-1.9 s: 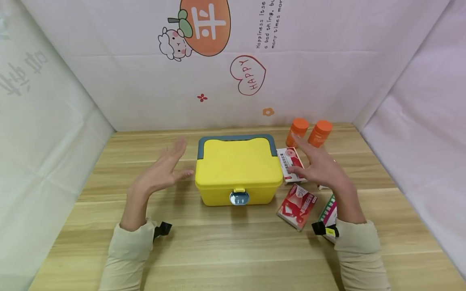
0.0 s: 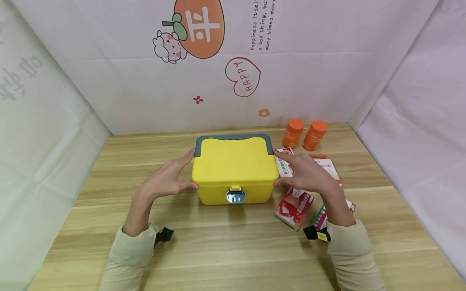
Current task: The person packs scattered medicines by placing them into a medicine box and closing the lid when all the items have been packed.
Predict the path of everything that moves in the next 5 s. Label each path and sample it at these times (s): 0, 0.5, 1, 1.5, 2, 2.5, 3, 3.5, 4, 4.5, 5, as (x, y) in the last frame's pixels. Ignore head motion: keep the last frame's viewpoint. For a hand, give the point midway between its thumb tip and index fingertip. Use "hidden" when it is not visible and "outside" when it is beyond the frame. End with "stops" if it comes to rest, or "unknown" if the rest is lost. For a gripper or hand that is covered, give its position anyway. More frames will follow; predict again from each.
yellow medicine box lid: (234, 160) (235, 158) (235, 155) (235, 152) (235, 152) (235, 151) (235, 149) (234, 146) (235, 144) (235, 141) (234, 139)
left hand: (201, 168) (202, 165) (201, 160) (201, 157) (199, 156) (199, 155) (199, 155) (200, 151) (199, 145) (198, 141) (197, 138)
right hand: (278, 168) (278, 166) (278, 163) (281, 159) (280, 156) (279, 155) (279, 152) (279, 148) (279, 144) (279, 139) (279, 136)

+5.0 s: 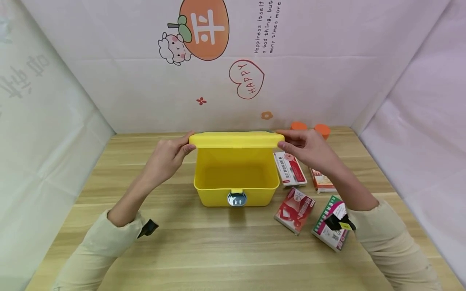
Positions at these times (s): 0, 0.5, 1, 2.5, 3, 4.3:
yellow medicine box lid: (237, 141) (237, 138) (237, 135) (236, 125) (236, 124) (236, 119)
left hand: (200, 140) (200, 137) (200, 134) (202, 120) (202, 116) (201, 102)
right hand: (281, 139) (282, 136) (282, 134) (280, 119) (279, 115) (278, 102)

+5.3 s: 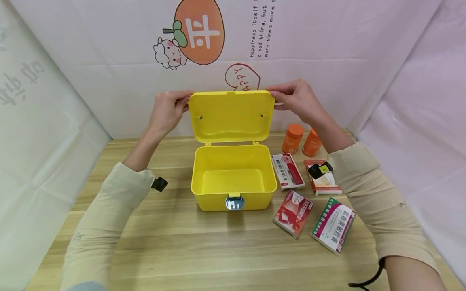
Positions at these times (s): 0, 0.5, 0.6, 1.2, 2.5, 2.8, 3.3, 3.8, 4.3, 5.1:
yellow medicine box lid: (232, 116) (231, 115) (231, 115) (231, 115) (231, 126) (231, 130) stops
left hand: (196, 95) (198, 93) (199, 93) (201, 96) (205, 115) (205, 123) (206, 127) (203, 130) (199, 131) (205, 161)
right hand: (273, 92) (271, 89) (271, 89) (267, 92) (261, 114) (260, 120) (260, 126) (262, 125) (269, 126) (284, 152)

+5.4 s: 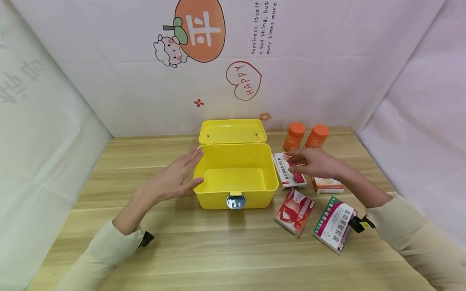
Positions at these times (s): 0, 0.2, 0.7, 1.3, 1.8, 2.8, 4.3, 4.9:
red medicine carton: (295, 212) (295, 212) (295, 212) (293, 211) (293, 212) (291, 208) (300, 189) (293, 184)
right hand: (292, 162) (295, 170) (298, 190) (297, 203) (296, 203) (298, 194) (308, 177) (299, 173)

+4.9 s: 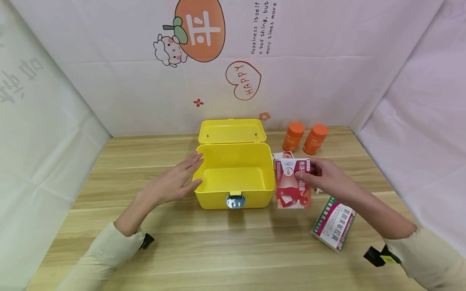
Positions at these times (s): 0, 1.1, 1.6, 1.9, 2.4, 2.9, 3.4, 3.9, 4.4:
red medicine carton: (293, 184) (280, 170) (274, 164) (270, 160) (263, 155) (256, 155) (253, 162) (250, 166) (248, 171)
right hand: (299, 173) (286, 161) (279, 155) (276, 151) (271, 145) (263, 143) (255, 150) (249, 155) (243, 160)

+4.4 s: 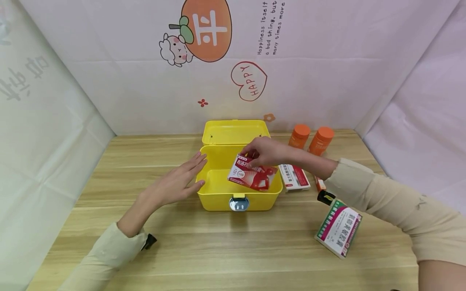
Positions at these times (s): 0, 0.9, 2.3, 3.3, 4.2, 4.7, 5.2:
red medicine carton: (253, 173) (250, 180) (251, 186) stops
right hand: (248, 162) (245, 172) (246, 182) (247, 180) (286, 200) (316, 214) (334, 231)

